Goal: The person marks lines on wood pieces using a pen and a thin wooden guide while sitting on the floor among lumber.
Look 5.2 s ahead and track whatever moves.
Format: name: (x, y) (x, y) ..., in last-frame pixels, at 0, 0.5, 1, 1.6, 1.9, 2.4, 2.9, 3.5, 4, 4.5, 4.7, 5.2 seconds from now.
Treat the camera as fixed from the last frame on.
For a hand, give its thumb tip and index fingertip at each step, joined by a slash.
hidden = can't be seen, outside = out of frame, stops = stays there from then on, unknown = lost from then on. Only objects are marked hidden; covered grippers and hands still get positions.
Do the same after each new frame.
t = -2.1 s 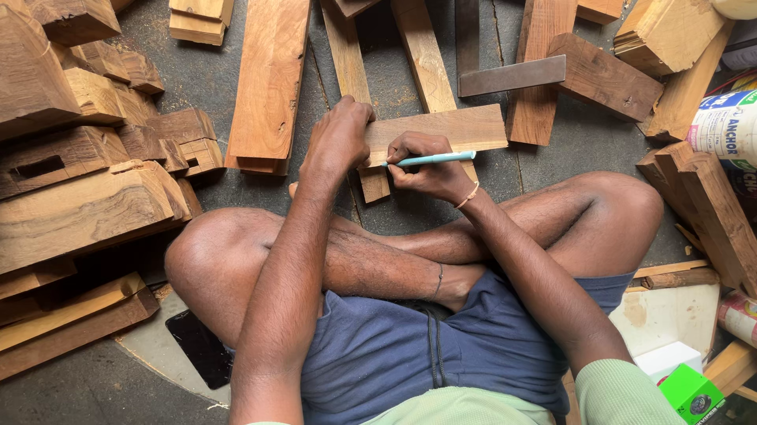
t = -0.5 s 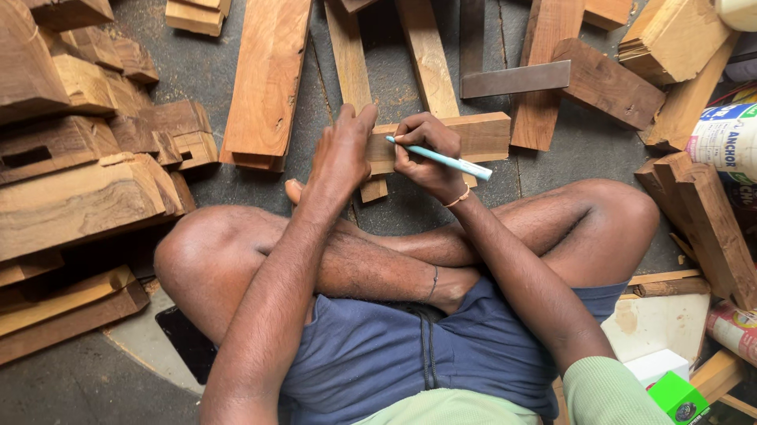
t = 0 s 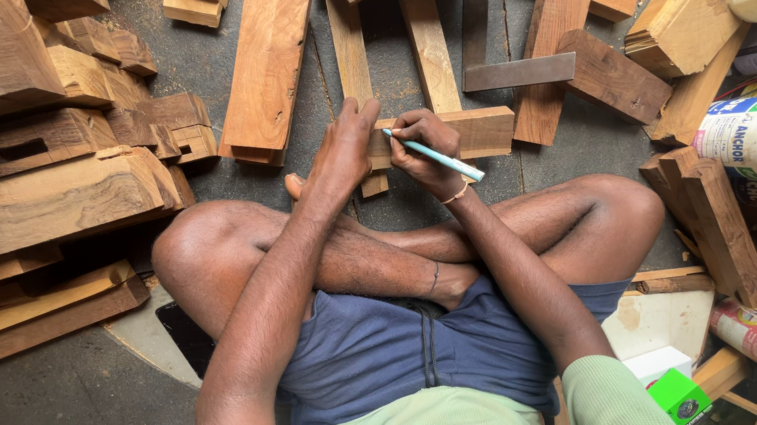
light blue pen: (434, 155) (434, 154) (438, 151) (562, 150) (548, 150) (533, 139) (515, 148) (514, 149) (516, 148) (527, 136) (524, 148) (517, 146)
brown wood block with pale edge: (428, 137) (429, 136) (430, 136) (423, 142) (421, 138) (397, 126) (395, 124) (394, 124) (394, 123) (395, 134) stops
left hand: (361, 143)/(371, 122) (359, 150)/(370, 122) (363, 144)/(372, 123) (339, 150)/(353, 98) (409, 144)/(448, 111) (385, 138)/(418, 96) (385, 143)/(418, 96) (385, 141)/(419, 94) (387, 145)/(419, 94) (401, 155)/(422, 98) stops
right hand: (390, 136)/(403, 137) (390, 136)/(402, 137) (393, 134)/(403, 135) (503, 146)/(509, 140) (497, 162)/(495, 152) (482, 154)/(481, 143) (470, 154)/(474, 149) (469, 153)/(474, 148) (469, 154)/(475, 149) (475, 129)/(485, 127) (473, 130)/(484, 129) (467, 129)/(478, 128)

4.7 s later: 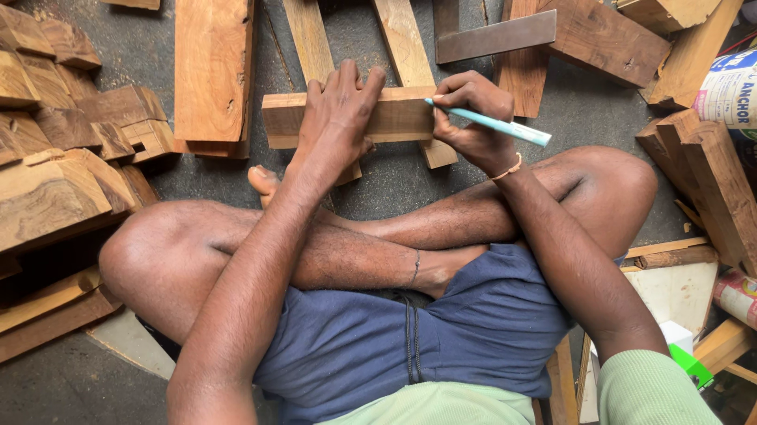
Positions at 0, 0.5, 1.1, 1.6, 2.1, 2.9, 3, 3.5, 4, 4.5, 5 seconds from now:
light blue pen: (488, 122) (482, 120) (481, 120) (481, 119) (480, 119) (540, 89) (554, 81) (528, 77) (457, 101) (493, 88) (480, 88)
brown wood block with pale edge: (349, 117) (347, 115) (348, 115) (347, 115) (346, 115) (363, 83) (371, 27) outside outside outside outside
left hand: (362, 137)/(376, 73) (363, 140)/(379, 73) (361, 138)/(378, 74) (360, 135)/(378, 73) (361, 138)/(378, 71) (388, 106)/(384, 38) (385, 65)/outside outside (347, 142)/(334, 78) (425, 29)/outside outside
right hand: (432, 105)/(443, 103) (426, 104)/(437, 102) (427, 103)/(437, 103) (426, 103)/(437, 103) (426, 103)/(436, 101) (492, 58)/(498, 55) (509, 48)/(518, 44) (486, 51)/(492, 46) (446, 108)/(443, 72) (490, 79)/(496, 54) (484, 87)/(489, 59)

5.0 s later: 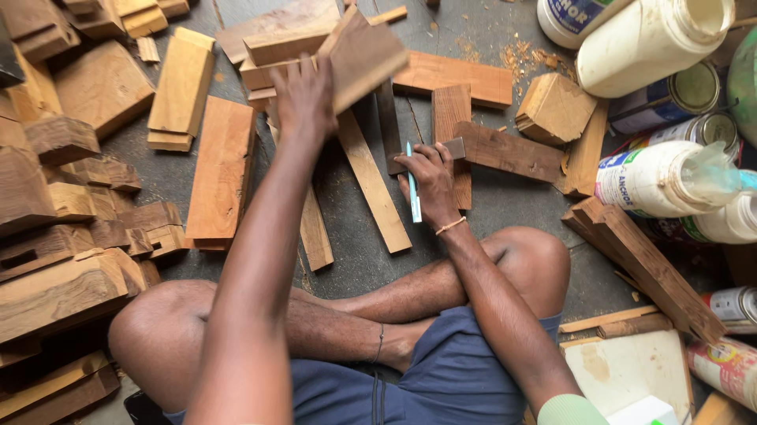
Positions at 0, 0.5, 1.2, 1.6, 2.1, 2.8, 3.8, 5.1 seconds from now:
light blue pen: (413, 182) (411, 185) (398, 204) (390, 207) stops
brown wood block with pale edge: (343, 73) (332, 136) (317, 206) (321, 218) (303, 228) (294, 236) (287, 208) (287, 194)
thin wooden guide strip: (608, 319) (608, 319) (608, 319) (608, 319) (608, 319) (580, 295) (340, 196) (333, 196)
left hand: (326, 121)/(318, 60) (303, 160)/(306, 115) (305, 238)/(306, 182) (317, 243)/(309, 190) (311, 248)/(304, 194) (292, 226)/(311, 196) (339, 216)/(327, 170) (340, 239)/(324, 166)
right hand: (400, 180)/(398, 160) (398, 178)/(396, 160) (408, 204)/(383, 176) (620, 240)/(641, 226) (544, 297)/(558, 276) (578, 327)/(601, 314) (347, 240)/(362, 206) (345, 248)/(349, 224)

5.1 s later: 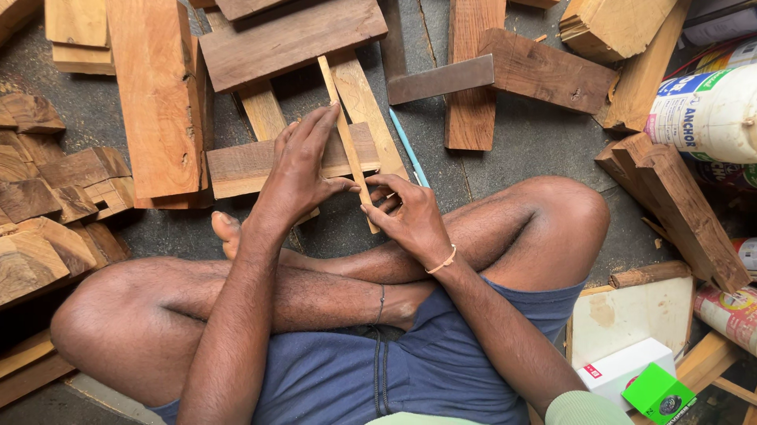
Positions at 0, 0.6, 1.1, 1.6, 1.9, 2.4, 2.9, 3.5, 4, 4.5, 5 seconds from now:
light blue pen: (409, 148) (409, 148) (409, 148) (409, 148) (409, 148) (406, 144) (433, 134) (433, 154) (383, 156) (407, 208) (385, 175)
right hand: (363, 209)/(368, 179) (365, 204)/(367, 178) (363, 204)/(366, 179) (363, 204)/(366, 178) (402, 163)/(408, 144) (412, 157)/(415, 136) (447, 156)/(429, 137) (431, 138)/(419, 136) (374, 159)/(369, 139) (395, 210)/(394, 197) (379, 185)/(372, 163)

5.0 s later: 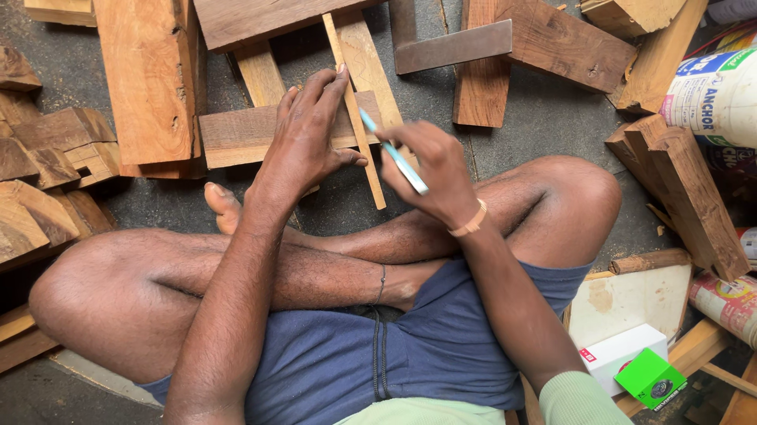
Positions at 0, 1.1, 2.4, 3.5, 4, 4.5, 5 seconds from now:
light blue pen: (393, 151) (404, 97) (380, 131) (371, 146) (363, 149) (452, 49) (614, 55)
brown wood block with pale edge: (291, 129) (287, 132) (371, 129) (356, 135) stops
thin wooden guide strip: (354, 111) (352, 113) (309, 135) (287, 151) stops
metal try square: (438, 50) (438, 50) (438, 50) (438, 50) (438, 50) (435, 59) (543, 45)
left hand: (365, 174)/(345, 71) (362, 172)/(358, 84) (310, 160)/(307, 92) (307, 200)/(265, 112) (312, 211)/(280, 111) (308, 208)/(282, 110) (310, 214)/(279, 109)
right hand: (389, 159)/(382, 135) (378, 150)/(377, 92) (349, 167)/(356, 133) (338, 187)/(349, 153) (361, 139)/(347, 131) (481, 95)/(433, 59) (610, 56)/(592, 55)

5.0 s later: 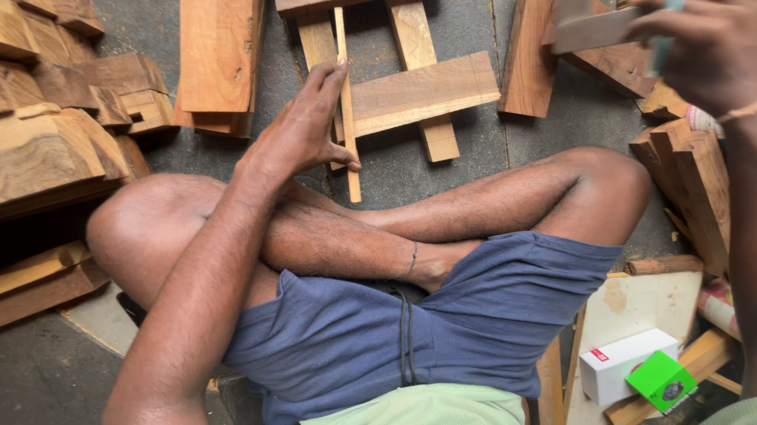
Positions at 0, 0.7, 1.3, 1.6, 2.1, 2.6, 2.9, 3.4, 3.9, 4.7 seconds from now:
light blue pen: (665, 35) (726, 45) (409, 101) (398, 112) (393, 114) (393, 115) (394, 115) (400, 112) (396, 112) (395, 120)
metal try square: (591, 31) (659, 60) stops
right hand: (657, 41)/(642, 37) (667, 62)/(691, 55) (394, 90)/(396, 75) (385, 107)/(380, 95) (380, 110)/(377, 96) (380, 110)/(378, 96) (381, 110)/(378, 96) (385, 106)/(384, 95) (384, 108)/(381, 94) (384, 110)/(381, 105)

